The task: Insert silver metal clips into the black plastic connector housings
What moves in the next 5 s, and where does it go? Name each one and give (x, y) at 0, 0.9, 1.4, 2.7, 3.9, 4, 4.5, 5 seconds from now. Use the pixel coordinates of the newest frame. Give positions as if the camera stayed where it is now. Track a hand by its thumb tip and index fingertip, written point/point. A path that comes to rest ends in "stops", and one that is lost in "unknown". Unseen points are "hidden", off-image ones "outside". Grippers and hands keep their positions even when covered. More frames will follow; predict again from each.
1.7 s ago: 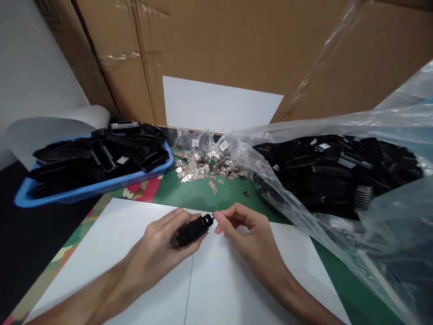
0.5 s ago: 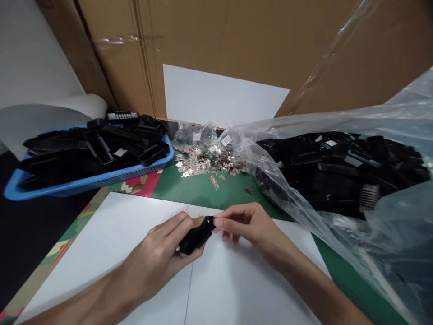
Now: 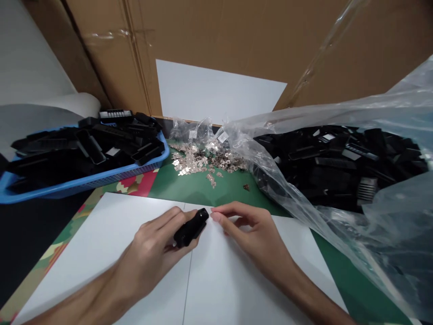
black plastic connector housing: (191, 227) (192, 232) (195, 237) (198, 243) (199, 246) (201, 248) (200, 247) (189, 215)
left hand: (193, 230)/(201, 219) (194, 233)/(203, 219) (193, 236)/(207, 224) (195, 244)/(211, 225) (198, 248)/(212, 233) (197, 251)/(211, 234) (192, 248)/(206, 231) (204, 217)/(198, 221)
right hand: (215, 214)/(209, 214) (216, 220)/(206, 214) (210, 218)/(206, 223) (212, 233)/(213, 235) (214, 233)/(216, 238) (214, 235)/(220, 240) (219, 228)/(219, 231) (222, 226)/(218, 200)

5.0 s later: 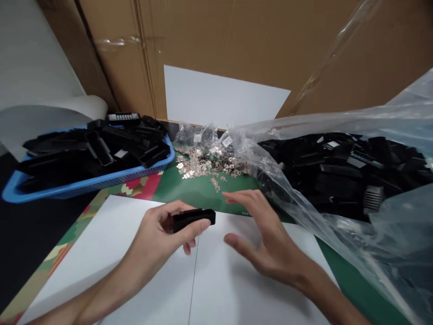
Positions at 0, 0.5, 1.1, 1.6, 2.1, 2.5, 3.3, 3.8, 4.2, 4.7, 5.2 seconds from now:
black plastic connector housing: (194, 219) (194, 220) (286, 175) hidden hidden hidden hidden hidden hidden hidden hidden
black plastic connector housing: hidden hidden hidden hidden hidden (120, 127) (215, 231) (215, 236) (217, 237) (210, 233) (208, 231)
silver metal clip: (250, 192) (250, 192) (250, 192) (250, 192) hidden hidden (245, 220) (242, 228) (238, 231) (229, 242) (226, 235)
left hand: (209, 221)/(202, 225) (206, 218)/(200, 232) (199, 207)/(200, 198) (139, 135)/(135, 127) (118, 126)/(113, 123) (126, 122)/(133, 126) (211, 216)/(227, 221) (211, 226)/(225, 222) (213, 227)/(225, 218) (207, 227)/(217, 206) (207, 227)/(207, 217)
right hand: (227, 232)/(223, 205) (225, 232)/(207, 216) (296, 194)/(295, 178) (235, 232)/(227, 226) (249, 199)/(243, 192) (254, 197)/(244, 199) (249, 221)/(247, 225) (250, 227)/(245, 232) (246, 234)/(242, 238) (236, 244)/(234, 251) (226, 257)/(229, 234)

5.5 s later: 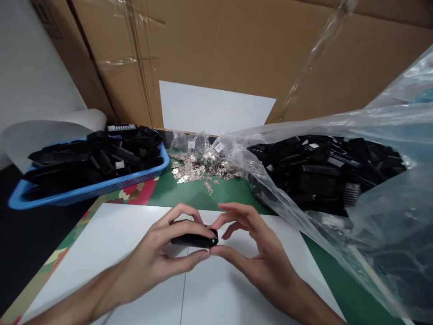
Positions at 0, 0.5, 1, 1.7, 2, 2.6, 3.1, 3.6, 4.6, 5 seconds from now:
black plastic connector housing: (195, 238) (192, 243) (186, 224) (167, 193) (169, 194) (185, 227) (189, 231) (191, 228) (189, 216) (185, 207)
small white label: hidden hidden hidden (182, 216) (180, 214) (204, 219) (191, 233) (190, 231) hidden hidden
left hand: (206, 252)/(215, 238) (200, 248)/(214, 246) (198, 219)/(197, 233) (176, 187)/(179, 189) (177, 187)/(180, 192) (197, 235)/(194, 224) (196, 239)/(196, 229) (197, 242)/(195, 228) (177, 219)/(196, 214) (180, 211)/(188, 202)
right hand: (212, 248)/(221, 208) (211, 250)/(219, 215) (214, 235)/(201, 219) (182, 224)/(188, 218) (182, 222)/(183, 216) (209, 226)/(199, 212) (196, 235)/(185, 222) (195, 237)/(193, 215) (220, 179)/(217, 178) (211, 178)/(207, 174)

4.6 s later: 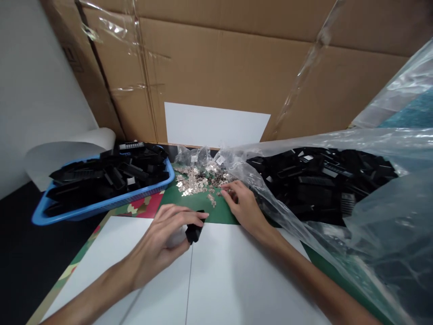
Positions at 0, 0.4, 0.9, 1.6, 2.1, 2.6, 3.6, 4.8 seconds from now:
black plastic connector housing: (195, 228) (191, 219) (193, 223) (191, 222) (194, 241) (191, 243) (195, 249) (196, 253)
silver metal clip: hidden hidden hidden (201, 186) (209, 230) (202, 230) (209, 239) (210, 241)
left hand: (184, 231)/(202, 227) (186, 224)/(193, 215) (195, 229)/(197, 230) (196, 229)/(193, 211) (197, 243)/(206, 229) (196, 243)/(201, 231) (196, 250)/(207, 237) (194, 252)/(208, 240)
right hand: (223, 191)/(219, 190) (215, 190)/(210, 187) (199, 190)/(201, 187) (206, 187)/(201, 190) (215, 227)/(212, 223) (211, 234)/(200, 229) (209, 241)/(209, 242) (209, 244)/(207, 241)

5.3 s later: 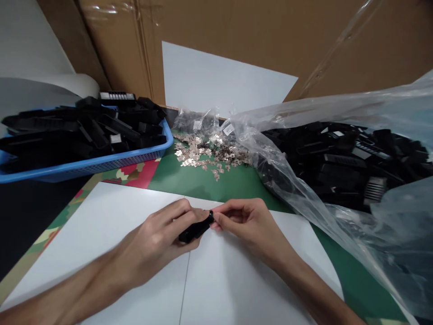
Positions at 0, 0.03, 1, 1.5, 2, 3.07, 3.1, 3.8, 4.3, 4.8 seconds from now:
black plastic connector housing: (196, 228) (196, 229) (203, 208) (207, 223) hidden hidden hidden hidden hidden hidden
black plastic connector housing: hidden hidden hidden hidden hidden (197, 184) (197, 183) (202, 212) (206, 216) (205, 212)
small white label: hidden hidden hidden hidden (189, 207) (180, 217) (180, 217) (216, 206) (209, 216) (207, 213)
left hand: (196, 227)/(210, 216) (196, 227)/(210, 216) (208, 204)/(208, 202) (213, 217)/(212, 205) (145, 148)/(142, 135) (194, 180)/(199, 174) (194, 180)/(200, 177) (204, 222)/(211, 204) (204, 226)/(210, 205) (200, 223)/(208, 204)
right hand: (212, 219)/(208, 215) (213, 220)/(208, 215) (229, 220)/(216, 195) (232, 239)/(218, 220) (300, 188)/(319, 159) (191, 221)/(185, 225) (192, 221)/(185, 226) (225, 215)/(220, 204) (221, 218)/(212, 210) (220, 202)/(215, 194)

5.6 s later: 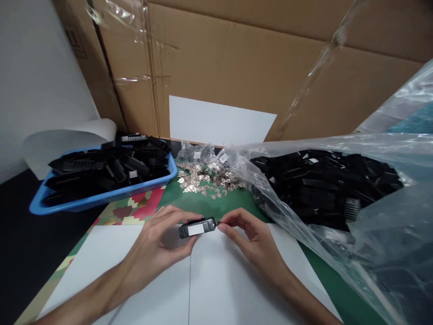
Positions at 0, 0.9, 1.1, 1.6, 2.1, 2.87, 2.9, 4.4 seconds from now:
black plastic connector housing: (198, 227) (208, 257) (207, 264) (204, 253) (199, 257) (195, 243) (195, 243) (195, 239)
silver metal clip: (218, 224) (219, 234) (219, 239) (219, 243) (219, 247) hidden hidden hidden
left hand: (195, 233)/(199, 220) (209, 249)/(225, 262) (208, 253)/(225, 270) (196, 232)/(211, 233) (200, 263)/(221, 253) (205, 241)/(216, 238) (206, 241)/(216, 238) (199, 247)/(202, 233)
right hand: (221, 224)/(223, 224) (224, 239)/(223, 237) (221, 246)/(223, 242) (219, 262)/(215, 234) (216, 266)/(214, 249) (219, 252)/(210, 233) (220, 252)/(210, 233) (226, 234)/(215, 231)

